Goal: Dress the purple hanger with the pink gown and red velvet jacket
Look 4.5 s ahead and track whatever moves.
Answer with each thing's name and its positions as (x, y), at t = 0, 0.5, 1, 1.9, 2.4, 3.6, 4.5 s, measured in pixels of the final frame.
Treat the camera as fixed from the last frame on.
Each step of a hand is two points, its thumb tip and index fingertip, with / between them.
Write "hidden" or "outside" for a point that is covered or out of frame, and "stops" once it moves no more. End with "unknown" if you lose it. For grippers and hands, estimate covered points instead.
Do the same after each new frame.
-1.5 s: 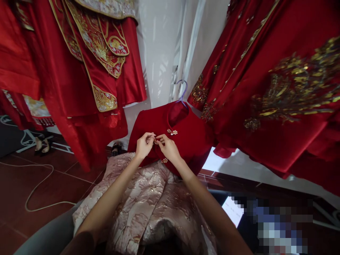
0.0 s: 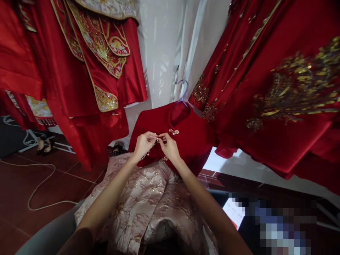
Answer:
left hand: (157, 139)/(157, 137) (156, 140)/(158, 136) (161, 155)/(158, 151) (164, 154)/(163, 155) (159, 149)/(162, 153) (164, 153)/(162, 152) (163, 159)/(160, 146)
right hand: (160, 139)/(159, 137) (159, 141)/(158, 138) (161, 157)/(163, 150) (163, 158)/(166, 151) (170, 165)/(166, 160) (166, 162)/(169, 158) (168, 157)/(171, 153)

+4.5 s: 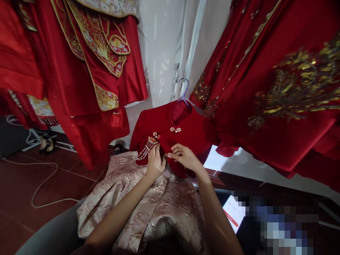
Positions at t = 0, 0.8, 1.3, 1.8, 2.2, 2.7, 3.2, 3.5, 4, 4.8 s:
left hand: (163, 158)/(161, 145) (155, 147)/(152, 138) (152, 150)/(152, 145) (152, 149)/(152, 145) (151, 148)/(150, 148) (143, 145)/(142, 144) (153, 155)/(147, 152) (151, 156)/(149, 154) (153, 155)/(150, 154) (152, 155)/(153, 152)
right hand: (169, 155)/(171, 152) (168, 155)/(171, 152) (168, 155)/(171, 152) (168, 156)/(171, 152) (168, 156)/(171, 152) (168, 155)/(171, 152) (168, 156)/(170, 152) (168, 155)/(170, 152) (166, 156)/(169, 152) (159, 152)/(161, 150)

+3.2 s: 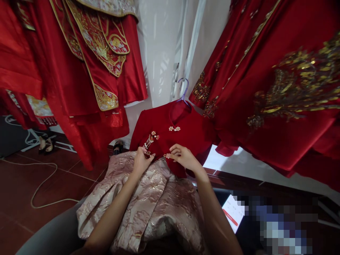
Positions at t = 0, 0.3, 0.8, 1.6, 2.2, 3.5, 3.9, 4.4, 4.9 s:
left hand: (153, 155)/(147, 152) (151, 156)/(149, 154) (153, 155)/(149, 154) (152, 155)/(152, 152) (155, 156)/(154, 153) (155, 157)/(154, 155) (155, 157)/(153, 156) (154, 157)/(153, 156) (157, 143)/(157, 148)
right hand: (168, 156)/(170, 152) (168, 155)/(170, 152) (166, 156)/(169, 152) (159, 152)/(161, 150) (158, 153)/(160, 152) (167, 150)/(166, 147) (157, 157)/(158, 153) (158, 157)/(158, 155) (164, 156)/(167, 156)

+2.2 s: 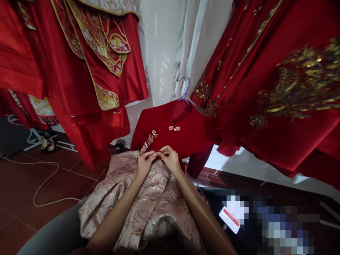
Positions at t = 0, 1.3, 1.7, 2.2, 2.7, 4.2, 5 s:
red velvet jacket: (173, 135) (173, 135) (174, 135) (173, 135) (174, 135) (179, 138) (177, 122)
left hand: (156, 155)/(155, 152) (156, 157)/(155, 154) (156, 156)/(154, 156) (155, 156)/(154, 156) (158, 142)/(158, 147) (182, 132)/(181, 132) (156, 118)/(157, 105)
right hand: (159, 152)/(161, 152) (168, 150)/(167, 147) (158, 156)/(159, 153) (159, 156)/(159, 154) (165, 156)/(168, 156) (171, 166)/(172, 162) (186, 119)/(202, 118)

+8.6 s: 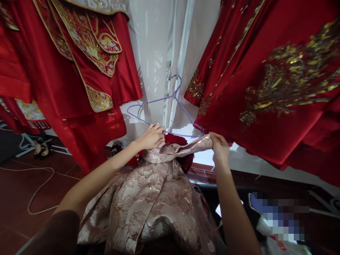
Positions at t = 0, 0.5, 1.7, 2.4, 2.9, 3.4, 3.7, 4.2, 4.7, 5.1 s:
red velvet jacket: (175, 142) (175, 142) (175, 142) (175, 142) (134, 149) (155, 127) (153, 126) (149, 128) (156, 124) (167, 122)
pink brocade gown: (151, 194) (151, 193) (149, 189) (147, 189) (144, 189) (145, 188) (146, 187) (146, 188) (145, 188) (144, 192)
left hand: (164, 140)/(163, 141) (165, 140)/(163, 142) (130, 120)/(132, 121) (135, 119)/(136, 117) (136, 142)/(138, 138) (144, 101)/(141, 104) (162, 102)/(158, 102) (153, 109)/(150, 113) (150, 108)/(148, 110) (149, 108)/(147, 109)
right hand: (212, 135)/(212, 134) (207, 127)/(207, 127) (201, 111)/(204, 116) (200, 113)/(203, 117) (200, 113)/(203, 117) (200, 114)/(201, 118) (200, 114)/(200, 119) (178, 121)/(183, 120) (171, 124)/(178, 120) (194, 110)/(198, 104)

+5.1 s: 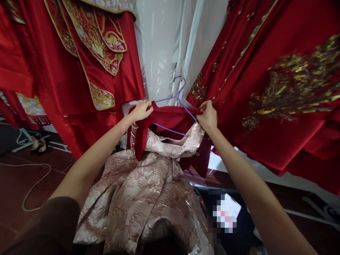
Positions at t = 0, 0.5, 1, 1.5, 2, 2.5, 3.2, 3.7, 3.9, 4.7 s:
red velvet jacket: (170, 123) (172, 125) (171, 127) (171, 124) (168, 137) (168, 137) (169, 137) (169, 137) (169, 137) (169, 134)
purple hanger: (175, 106) (177, 105) (178, 100) (180, 98) stops
left hand: (152, 108)/(151, 109) (155, 112)/(154, 111) (157, 119)/(156, 114) (153, 121)/(151, 117) (168, 127)/(169, 125) (167, 134)/(165, 127) (169, 135)/(169, 135) (169, 136)/(169, 136) (169, 137)/(168, 137) (169, 136)/(171, 136)
right hand: (197, 113)/(201, 107) (207, 127)/(212, 125) (173, 119)/(178, 125) (183, 131)/(186, 126) (173, 128)/(174, 126) (175, 133)/(173, 129) (174, 132)/(171, 127) (172, 134)/(171, 126) (172, 135)/(170, 126) (180, 143)/(184, 136)

